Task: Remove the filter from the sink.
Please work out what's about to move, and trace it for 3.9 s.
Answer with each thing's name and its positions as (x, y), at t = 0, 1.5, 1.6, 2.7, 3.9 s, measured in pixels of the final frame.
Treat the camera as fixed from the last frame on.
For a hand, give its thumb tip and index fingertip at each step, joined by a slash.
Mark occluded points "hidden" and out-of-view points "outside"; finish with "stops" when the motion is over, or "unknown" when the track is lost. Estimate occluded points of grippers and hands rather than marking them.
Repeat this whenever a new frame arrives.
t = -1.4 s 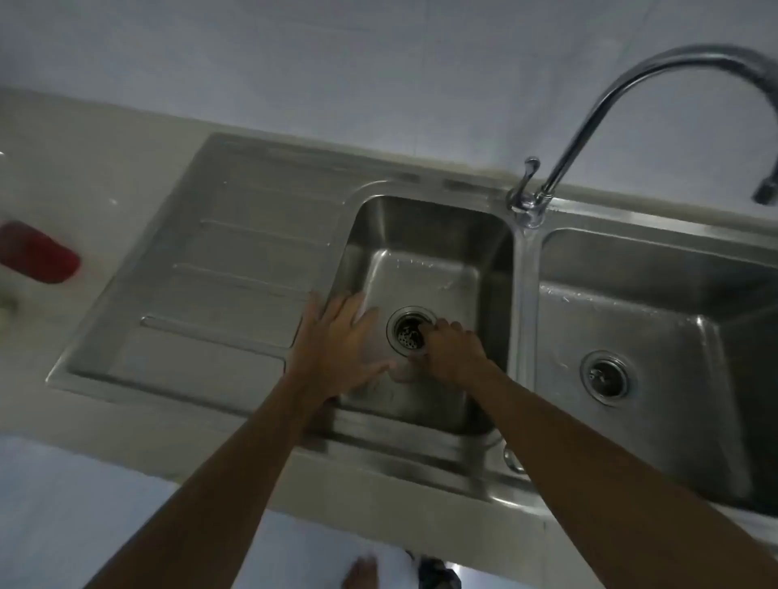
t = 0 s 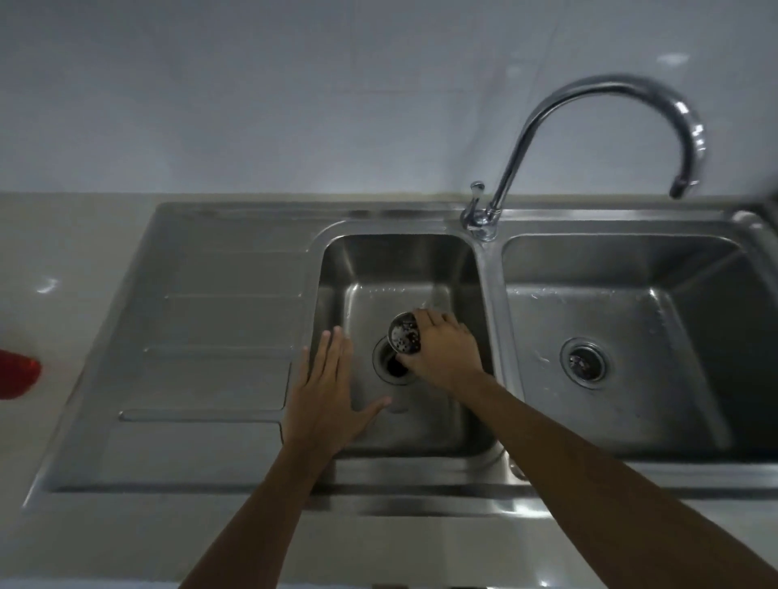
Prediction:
metal sink strainer cup: (406, 333) (549, 398) stops
metal sink strainer cup: (585, 362) (585, 362) (585, 362) (585, 362) (610, 409)
left hand: (391, 396)/(344, 336) (587, 398)/(550, 343) (588, 398)/(551, 343) (579, 396)/(552, 343) (586, 400)/(555, 346)
right hand: (398, 356)/(417, 310) (554, 414)/(571, 379) (555, 414)/(573, 380) (599, 375)/(596, 368) (615, 423)/(620, 387)

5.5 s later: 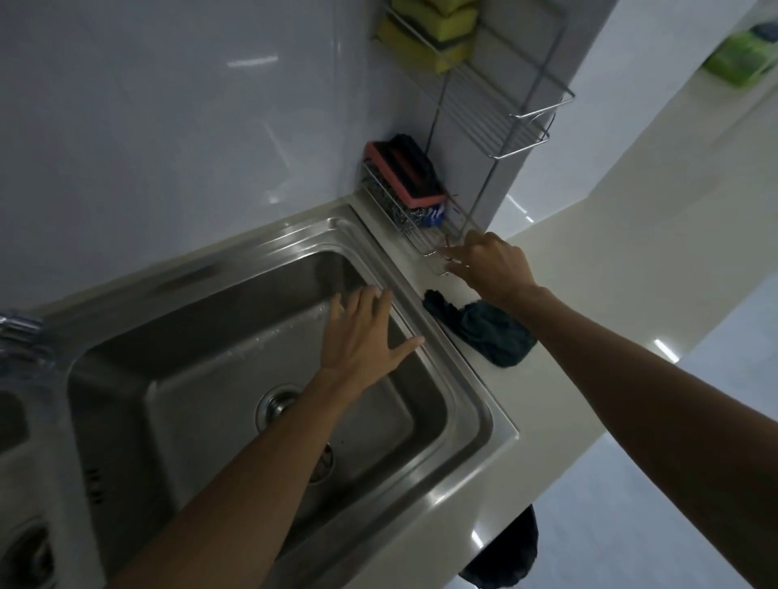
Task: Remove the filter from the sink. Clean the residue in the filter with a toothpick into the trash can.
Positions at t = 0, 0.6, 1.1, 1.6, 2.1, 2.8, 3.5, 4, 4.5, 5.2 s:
metal sink strainer cup: (265, 477) (265, 477) (265, 477) (260, 466) (277, 443) (594, 548) (506, 539) (487, 526) (479, 526) (472, 523)
thin red toothpick: (446, 247) (364, 288) (355, 328) (345, 374) (333, 426) outside (540, 566) (520, 550) (511, 549) (500, 550)
left hand: (422, 336)/(385, 288) (309, 432)/(270, 381) (251, 513)/(246, 448) (267, 493)/(237, 453) (301, 500)/(256, 441) outside/(605, 546) (526, 573)/(518, 531) (502, 555)/(499, 515) (492, 554)/(488, 514) (477, 549)/(485, 514)
right hand: (446, 265)/(443, 247) (372, 303)/(369, 288) (262, 439)/(268, 432) (283, 416)/(279, 413) (348, 430)/(349, 416) outside (548, 568)/(541, 561) (527, 558)/(522, 550) (518, 556)/(512, 551) (506, 554)/(498, 548)

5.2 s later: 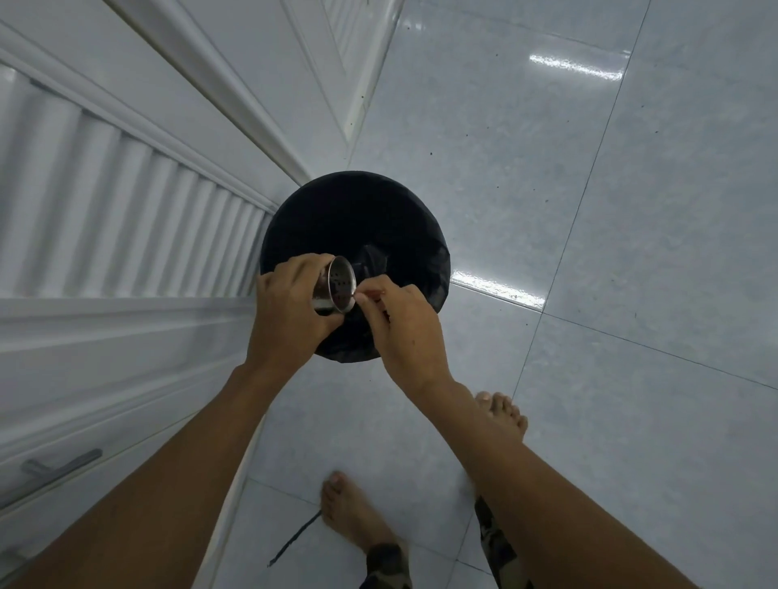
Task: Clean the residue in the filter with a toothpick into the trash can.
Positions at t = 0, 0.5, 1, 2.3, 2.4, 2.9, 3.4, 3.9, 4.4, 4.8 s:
metal sink strainer cup: (336, 285) (337, 293) (333, 301) (329, 302) (331, 300) (328, 302) (327, 297) (326, 304) (328, 303) (324, 296)
thin red toothpick: (354, 295) (357, 299) (374, 307) (381, 277) (377, 278) (378, 284) (366, 281) (374, 290) (378, 284) (387, 279)
left hand: (345, 315)/(324, 261) (351, 321)/(328, 269) (347, 327)/(325, 276) (353, 318)/(324, 300) (354, 318)/(327, 297) (347, 328)/(323, 281) (342, 321)/(322, 283) (349, 319)/(323, 302) (352, 319)/(327, 301) (341, 322)/(310, 263)
right hand: (363, 294)/(358, 293) (368, 301)/(360, 295) (367, 306)/(358, 301) (381, 274)/(376, 280) (362, 278)/(355, 283) (366, 287)/(362, 297) (354, 287)/(351, 291) (373, 289)/(370, 290) (378, 285)/(374, 284) (392, 276)/(391, 274)

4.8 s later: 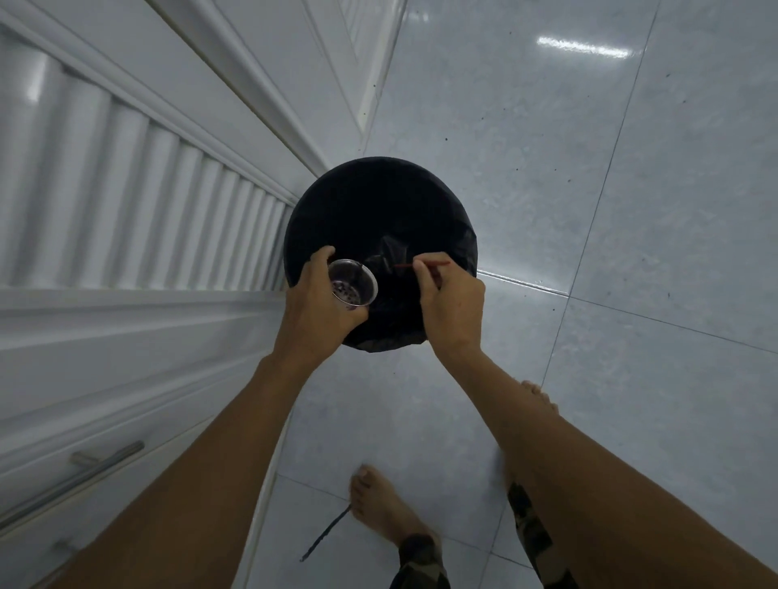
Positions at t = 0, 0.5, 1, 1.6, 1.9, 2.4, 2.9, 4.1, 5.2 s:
metal sink strainer cup: (351, 284) (281, 204) hidden hidden outside outside hidden hidden hidden
metal sink strainer cup: hidden hidden outside outside outside outside hidden (361, 269) (353, 274)
thin red toothpick: (413, 265) (425, 169) hidden hidden hidden hidden hidden (386, 261) (380, 281)
left hand: (369, 310)/(335, 252) (348, 244)/(254, 149) unknown
right hand: (419, 262)/(417, 260) (430, 158)/(414, 166) unknown

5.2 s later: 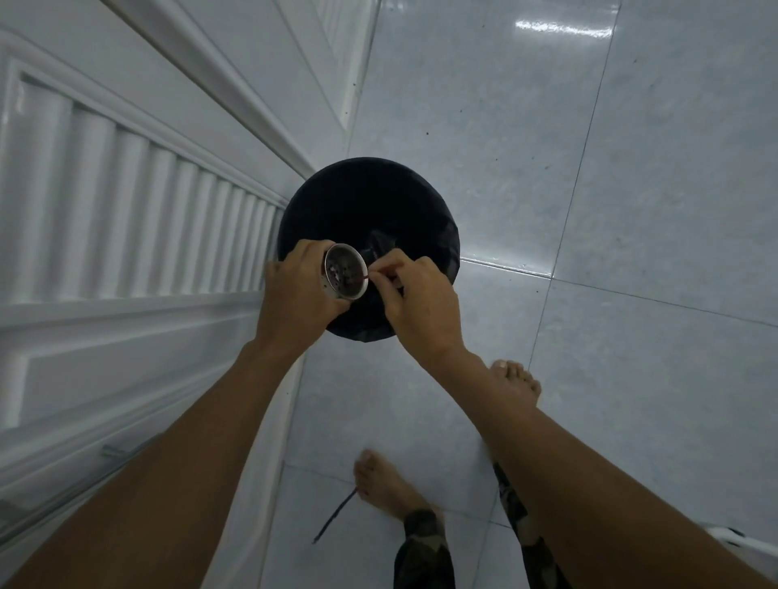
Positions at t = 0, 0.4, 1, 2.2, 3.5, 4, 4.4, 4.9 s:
metal sink strainer cup: (344, 271) (341, 279) (346, 287) (355, 281) (356, 282) (343, 273) hidden hidden
thin red toothpick: (370, 276) (367, 278) (382, 279) (393, 264) (386, 268) (395, 250) hidden hidden
left hand: (357, 296)/(333, 249) (353, 309)/(331, 257) (367, 311)/(339, 275) (371, 305)/(345, 287) (366, 312)/(347, 271) (381, 291)/(326, 250) unknown
right hand: (376, 269)/(375, 269) (361, 281)/(361, 279) (386, 278)/(385, 276) (378, 266)/(378, 268) (400, 258)/(398, 261) (406, 241)/(406, 243) unknown

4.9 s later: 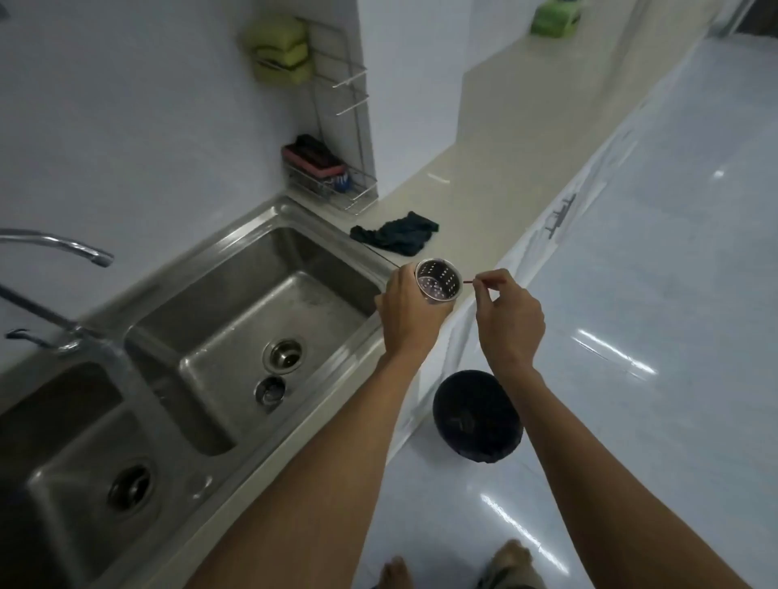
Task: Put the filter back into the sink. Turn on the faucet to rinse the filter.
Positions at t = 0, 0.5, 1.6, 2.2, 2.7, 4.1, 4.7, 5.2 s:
metal sink strainer cup: (436, 281) (271, 335) (297, 353) (294, 353) (294, 353) (294, 353) (289, 355) (223, 321)
thin red toothpick: (472, 282) (297, 295) (288, 307) (299, 209) (347, 184) hidden hidden hidden
left hand: (460, 298)/(424, 271) (296, 337)/(260, 329) (318, 356)/(283, 344) (307, 239)/(280, 234) (357, 228)/(324, 215) (206, 344)/(159, 338) (206, 356)/(163, 349) (103, 341)/(46, 348)
right hand: (480, 280)/(480, 282) (303, 291)/(308, 292) (292, 304)/(293, 303) (301, 208)/(299, 207) (352, 184)/(352, 188) (245, 328)/(246, 305) (290, 365)/(280, 342) (221, 339)/(218, 306)

